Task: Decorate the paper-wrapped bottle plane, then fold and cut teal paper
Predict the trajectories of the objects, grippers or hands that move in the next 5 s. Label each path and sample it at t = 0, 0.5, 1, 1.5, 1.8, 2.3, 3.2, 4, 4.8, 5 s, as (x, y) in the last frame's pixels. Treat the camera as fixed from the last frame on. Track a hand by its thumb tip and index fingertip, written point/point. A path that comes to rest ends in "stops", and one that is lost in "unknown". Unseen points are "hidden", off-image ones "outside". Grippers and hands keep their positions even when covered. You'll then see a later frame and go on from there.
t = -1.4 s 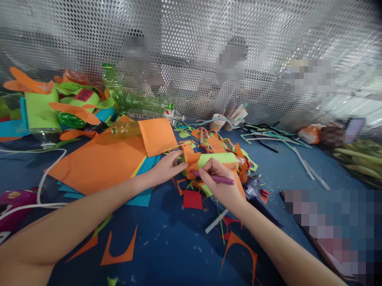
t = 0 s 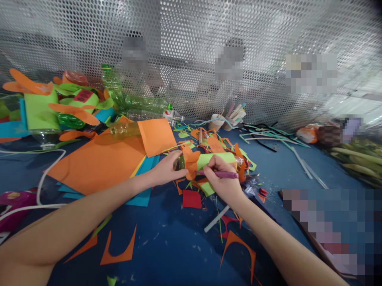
purple marker pen: (218, 174) (212, 174) (217, 172) (215, 172) (215, 172) (215, 172) (214, 180) (206, 198) (217, 180) (216, 180)
right hand: (204, 168)/(212, 173) (199, 166)/(206, 172) (202, 162)/(208, 169) (201, 163)/(207, 170) (201, 162)/(207, 170) (202, 162)/(208, 170) (201, 172)/(207, 177) (196, 188)/(197, 190) (205, 170)/(210, 176) (203, 171)/(208, 177)

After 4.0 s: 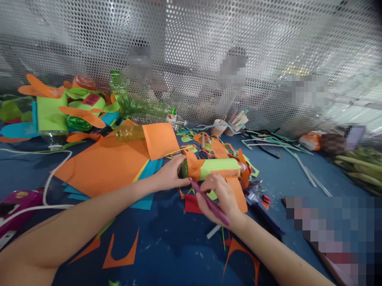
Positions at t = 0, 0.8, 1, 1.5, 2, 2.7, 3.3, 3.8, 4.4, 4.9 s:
purple marker pen: (210, 203) (221, 186) (219, 186) (215, 185) (215, 185) (215, 185) (219, 184) stops
right hand: (199, 193)/(200, 195) (209, 175)/(213, 181) (207, 176)/(211, 182) (204, 176)/(209, 181) (204, 176)/(209, 181) (204, 176)/(209, 181) (208, 175)/(212, 181) stops

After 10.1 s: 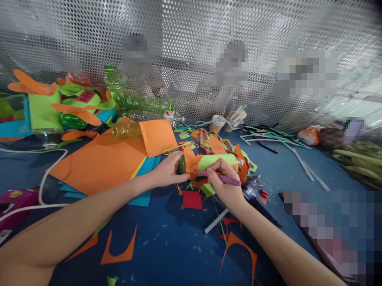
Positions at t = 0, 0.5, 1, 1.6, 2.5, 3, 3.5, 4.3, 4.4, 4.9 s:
green and orange paper-wrapped bottle plane: (213, 161) (212, 161) (212, 162) (212, 162) (211, 163) (204, 163) (197, 162) (199, 174) stops
purple marker pen: (220, 178) (219, 177) (220, 177) (220, 177) (284, 161) (258, 187) (253, 187) (240, 193) (242, 193) (235, 196)
right hand: (208, 169)/(215, 176) (207, 169)/(215, 176) (207, 168)/(215, 175) (207, 169)/(216, 176) (270, 143)/(260, 147) (244, 174)/(237, 174) (247, 172)/(241, 180) (227, 184)/(234, 189) (228, 185)/(237, 190) (221, 187)/(229, 195)

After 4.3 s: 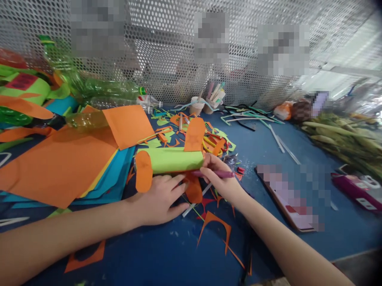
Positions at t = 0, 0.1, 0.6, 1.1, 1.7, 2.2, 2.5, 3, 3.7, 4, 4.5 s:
left hand: (189, 205)/(188, 185) (188, 209)/(187, 185) (188, 216)/(193, 192) (188, 215)/(194, 195) stops
right hand: (201, 168)/(208, 171) (202, 168)/(211, 172) (197, 171)/(205, 178) (204, 171)/(211, 176) (200, 176)/(209, 180) (202, 174)/(210, 178) (203, 175)/(212, 179) (200, 170)/(209, 177) (200, 170)/(208, 177) (199, 171)/(208, 177) (198, 173)/(207, 179)

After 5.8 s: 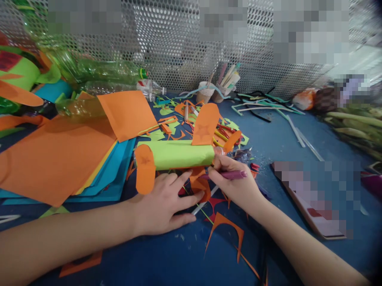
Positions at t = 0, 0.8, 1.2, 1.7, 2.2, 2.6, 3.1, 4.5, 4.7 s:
green and orange paper-wrapped bottle plane: (181, 155) (181, 156) (181, 155) (181, 156) (181, 155) (181, 155) (181, 155) (175, 138) (175, 138)
left hand: (195, 217)/(204, 195) (195, 217)/(203, 195) (195, 217)/(203, 195) (195, 217)/(203, 195) (196, 217)/(203, 195) (195, 216)/(203, 195) (195, 217)/(203, 196) (185, 177)/(189, 178) (185, 178)/(190, 178)
right hand: (211, 170)/(222, 176) (212, 172)/(223, 177) (210, 173)/(221, 178) (210, 173)/(221, 179) (213, 171)/(224, 178) (213, 171)/(222, 178) (212, 168)/(222, 175) (223, 165)/(222, 177) (218, 165)/(220, 179)

